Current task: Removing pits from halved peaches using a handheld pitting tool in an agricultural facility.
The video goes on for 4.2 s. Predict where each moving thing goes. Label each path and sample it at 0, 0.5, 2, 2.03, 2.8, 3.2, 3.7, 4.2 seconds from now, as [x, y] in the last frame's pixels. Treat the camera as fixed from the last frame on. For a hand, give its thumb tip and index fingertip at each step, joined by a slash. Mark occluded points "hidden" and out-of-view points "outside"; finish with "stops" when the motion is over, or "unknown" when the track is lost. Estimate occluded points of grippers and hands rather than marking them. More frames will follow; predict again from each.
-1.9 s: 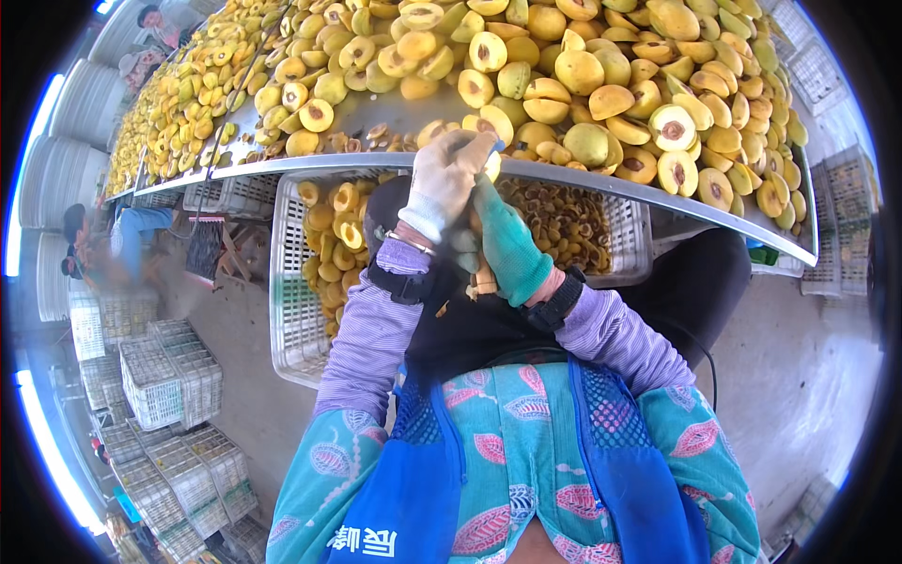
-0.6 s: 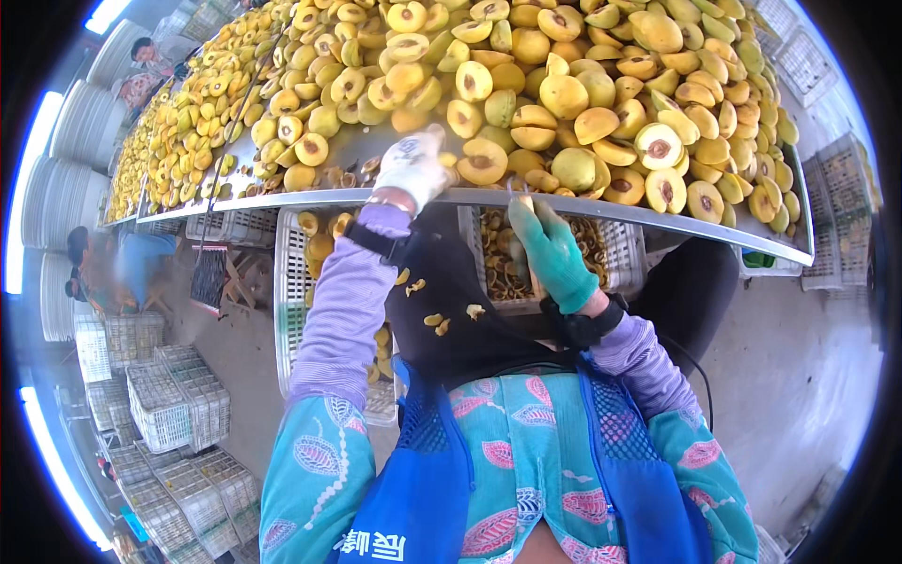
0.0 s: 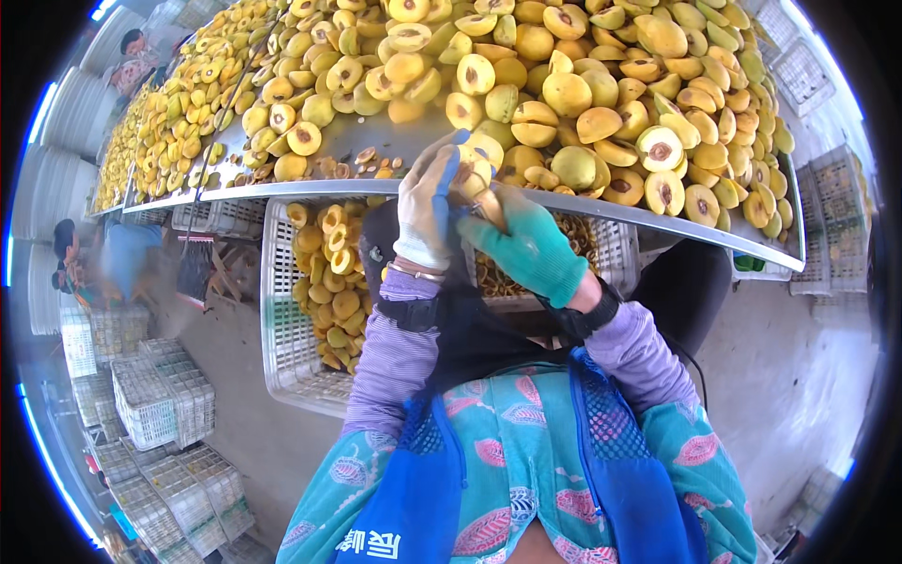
wooden-handled pitting tool: [489, 206] [481, 208] [486, 275] [483, 275] [504, 261] [539, 258] [512, 189] [482, 213]
yellow peach half: [469, 172] [475, 176] [461, 205] [460, 206] [500, 183] [352, 219] hidden hidden
yellow peach half: [485, 148] [485, 148] [485, 148] [485, 148] [485, 148] [485, 148] [479, 151] [485, 174]
left hand: [461, 164]/[468, 146] [454, 152]/[471, 148] [451, 179]/[470, 183] [452, 179]/[471, 184] [498, 156]/[509, 162] [338, 185]/[357, 182] [482, 158]/[476, 130] [455, 155]/[467, 144]
right hand: [467, 227]/[474, 208] [473, 205]/[479, 215] [480, 214]/[468, 259] [475, 216]/[463, 259] [493, 197]/[477, 235] [541, 209]/[531, 258] [503, 196]/[506, 211] [473, 205]/[482, 216]

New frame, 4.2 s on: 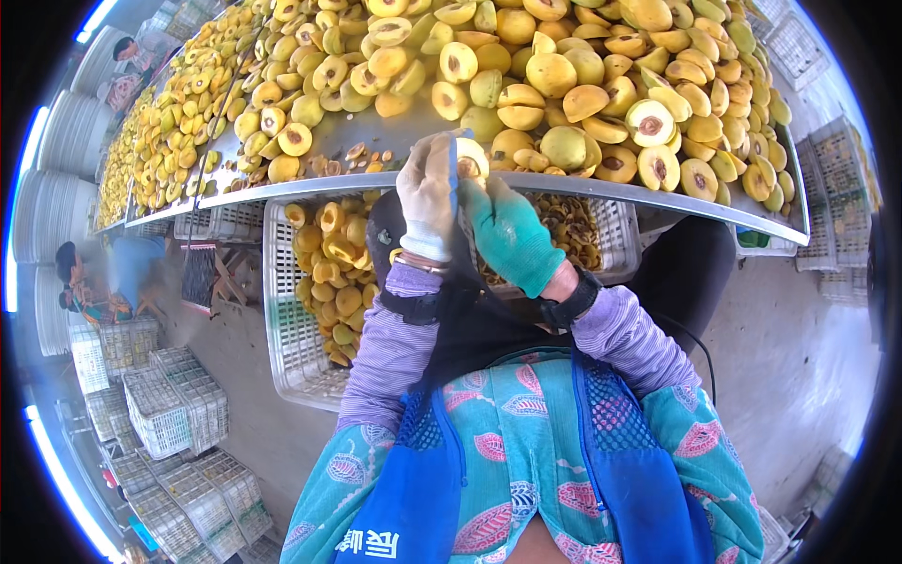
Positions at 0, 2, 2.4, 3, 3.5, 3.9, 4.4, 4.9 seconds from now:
wooden-handled pitting tool: [474, 200] [528, 194] [477, 120] [469, 182] [481, 264] [468, 256] [441, 276] [510, 225]
yellow peach half: [393, 103] [418, 83] [447, 134] [460, 164] [461, 182] [427, 193] [394, 206] hidden
yellow peach half: [450, 100] [450, 100] [450, 100] [450, 100] [450, 100] [450, 100] [450, 100] [394, 70]
left hand: [442, 144]/[454, 133] [461, 115]/[440, 87] [436, 149]/[439, 117] [451, 148]/[459, 134] [434, 159]/[445, 153] [397, 167]/[429, 170] [355, 193]/[358, 178] [402, 124]/[407, 85]
right hand: [464, 193]/[475, 203] [519, 149]/[507, 173] [452, 138]/[472, 128] [464, 188]/[484, 194] [461, 203]/[449, 229] [456, 204]/[448, 251] [402, 233]/[400, 269] [493, 173]/[480, 201]

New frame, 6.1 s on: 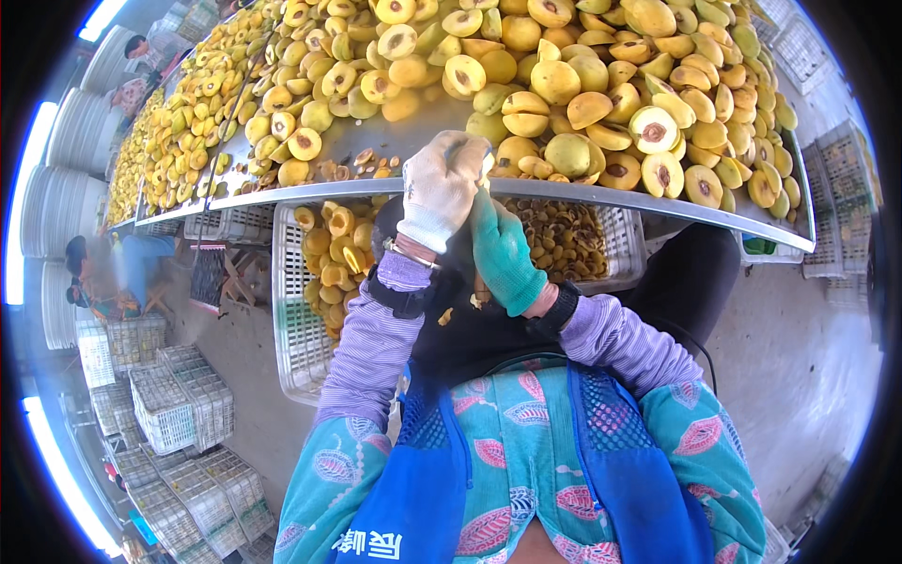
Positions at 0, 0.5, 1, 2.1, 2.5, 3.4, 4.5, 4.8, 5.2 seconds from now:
wooden-handled pitting tool: [481, 261] [498, 260] [489, 254] [531, 274] [520, 169] [479, 247] [492, 259] [485, 256] [471, 264]
yellow peach half: [483, 165] [492, 177] [500, 184] hidden hidden hidden hidden hidden hidden
yellow peach half: [465, 76] [465, 76] [465, 76] [465, 76] [448, 102] [472, 178] [485, 187] [461, 190] [390, 221]
left hand: [479, 146]/[480, 148] [481, 150]/[487, 144] [496, 158]/[500, 164] [372, 183]/[365, 169] [453, 100]/[450, 84] [456, 148]/[468, 151] [472, 152]/[498, 163] [445, 166]/[468, 170] [362, 195]/[386, 188]
right hand: [469, 210]/[465, 207] [487, 194]/[474, 230] [488, 194]/[467, 223] [514, 230]/[505, 256] [502, 183]/[507, 184] [464, 202]/[459, 214] [483, 196]/[470, 235] [481, 204]/[474, 242] [469, 207]/[459, 251]

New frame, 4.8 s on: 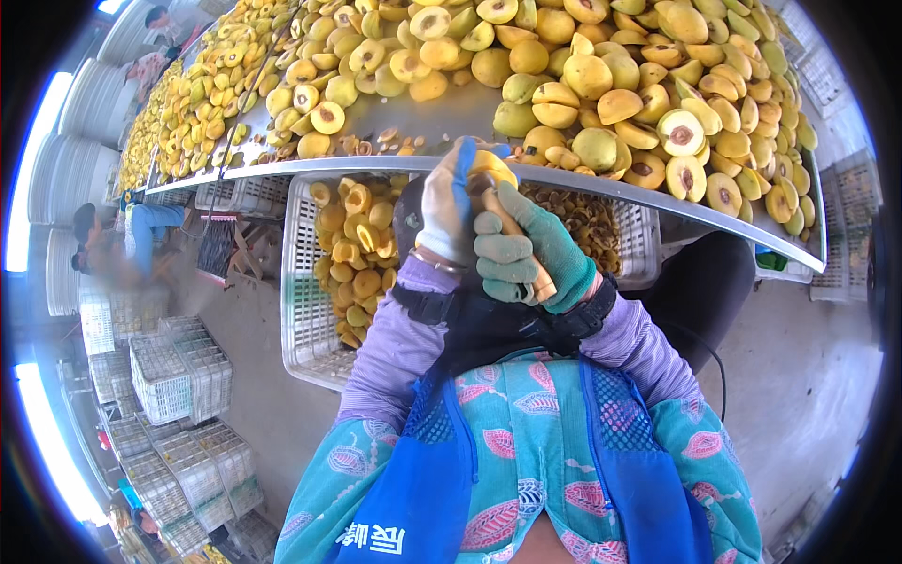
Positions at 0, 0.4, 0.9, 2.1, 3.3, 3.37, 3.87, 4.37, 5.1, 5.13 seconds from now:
wooden-handled pitting tool: [513, 240] [499, 246] [537, 234] [528, 245] [496, 167] [495, 168] [511, 239] [518, 247] [530, 247] [529, 249]
yellow peach half: [492, 172] [417, 198] hidden hidden hidden hidden hidden hidden hidden hidden
yellow peach half: hidden hidden [404, 63] [501, 154] hidden hidden hidden hidden hidden hidden
yellow peach half: hidden hidden [439, 94] [439, 94] [490, 134] [492, 136] [503, 142] [529, 168] [527, 182] [525, 184]
left hand: [478, 147]/[499, 154] [389, 169]/[413, 164] [422, 81]/[396, 60] [477, 139]/[488, 130] [491, 149]/[487, 113] [491, 143]/[488, 111] [483, 127]/[491, 119] [513, 144]/[524, 150] [526, 160]/[539, 167] [525, 162]/[540, 172]
right hand: [512, 187]/[503, 224] [500, 189]/[489, 231] [519, 188]/[511, 216] [500, 177]/[483, 209] [487, 166]/[494, 183] [488, 168]/[493, 184] [495, 170]/[482, 192] [513, 183]/[500, 217] [524, 188]/[509, 221] [522, 191]/[508, 225]

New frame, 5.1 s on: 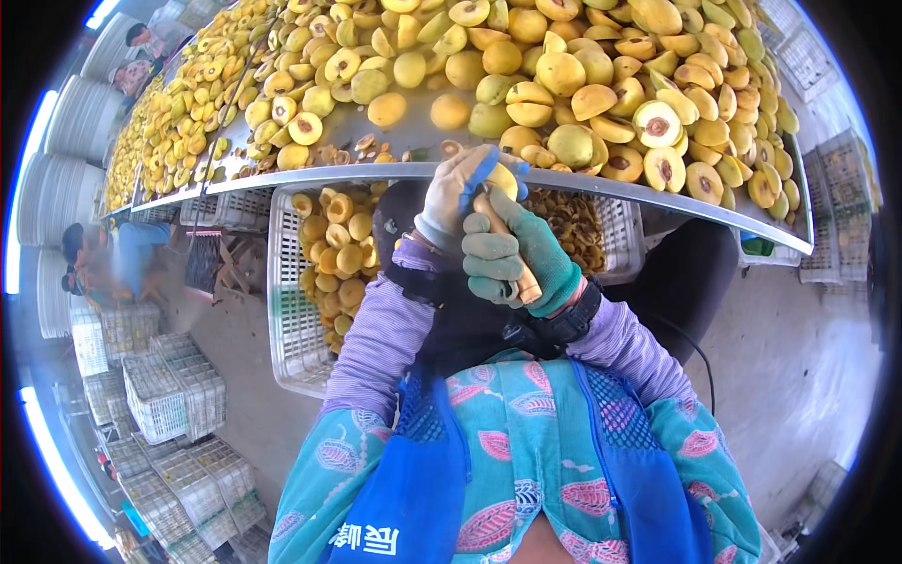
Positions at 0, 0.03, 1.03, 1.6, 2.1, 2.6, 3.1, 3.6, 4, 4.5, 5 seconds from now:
wooden-handled pitting tool: [507, 247] [506, 248] [505, 194] [471, 176] [478, 240] [512, 246] [491, 161] [482, 205] [483, 235] [543, 45] hidden
yellow peach half: [386, 109] [386, 109] [447, 142] [454, 152] [451, 172] hidden hidden hidden hidden hidden hidden
yellow peach half: hidden hidden hidden hidden hidden hidden [439, 122] [474, 156] [479, 161] hidden hidden
left hand: [500, 160]/[514, 166] [499, 162]/[515, 171] [440, 120]/[415, 108] [450, 144]/[454, 128] [442, 173]/[446, 153] [389, 159]/[392, 142] [410, 104]/[442, 96] [456, 128]/[462, 128] [466, 140]/[486, 144] [354, 86]/[342, 85] outside
right hand: [499, 188]/[484, 222] [497, 191]/[484, 225] [501, 141]/[488, 169] [464, 181]/[467, 196] [459, 191]/[455, 225] [495, 197]/[487, 225] [483, 163]/[483, 177] [466, 185]/[460, 201] [477, 177]/[464, 216] [523, 31]/[529, 53] outside

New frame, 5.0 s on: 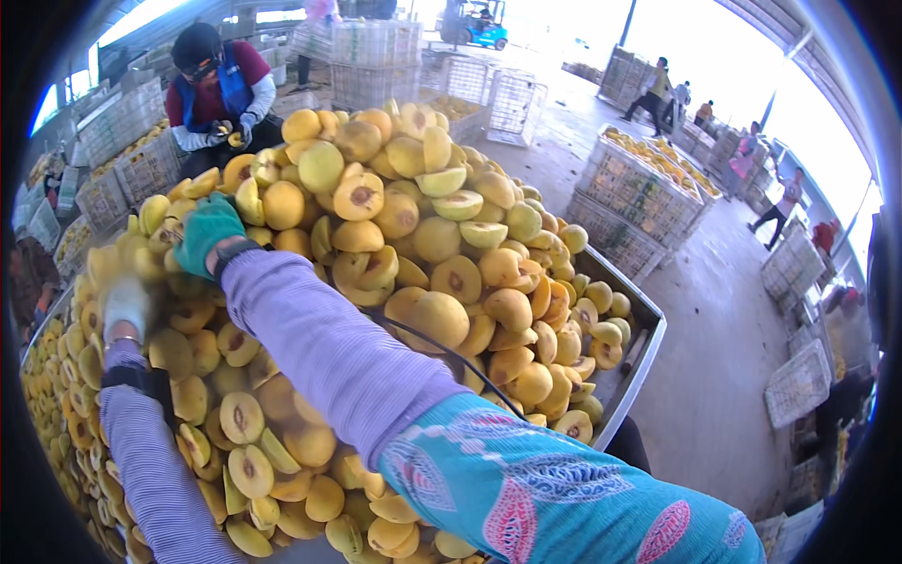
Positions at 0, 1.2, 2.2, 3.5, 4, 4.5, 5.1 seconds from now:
left hand: [161, 288]/[147, 276] [159, 419]/[153, 415] outside outside outside outside outside
right hand: [186, 243]/[199, 224] [209, 413]/[219, 394] outside outside outside outside outside

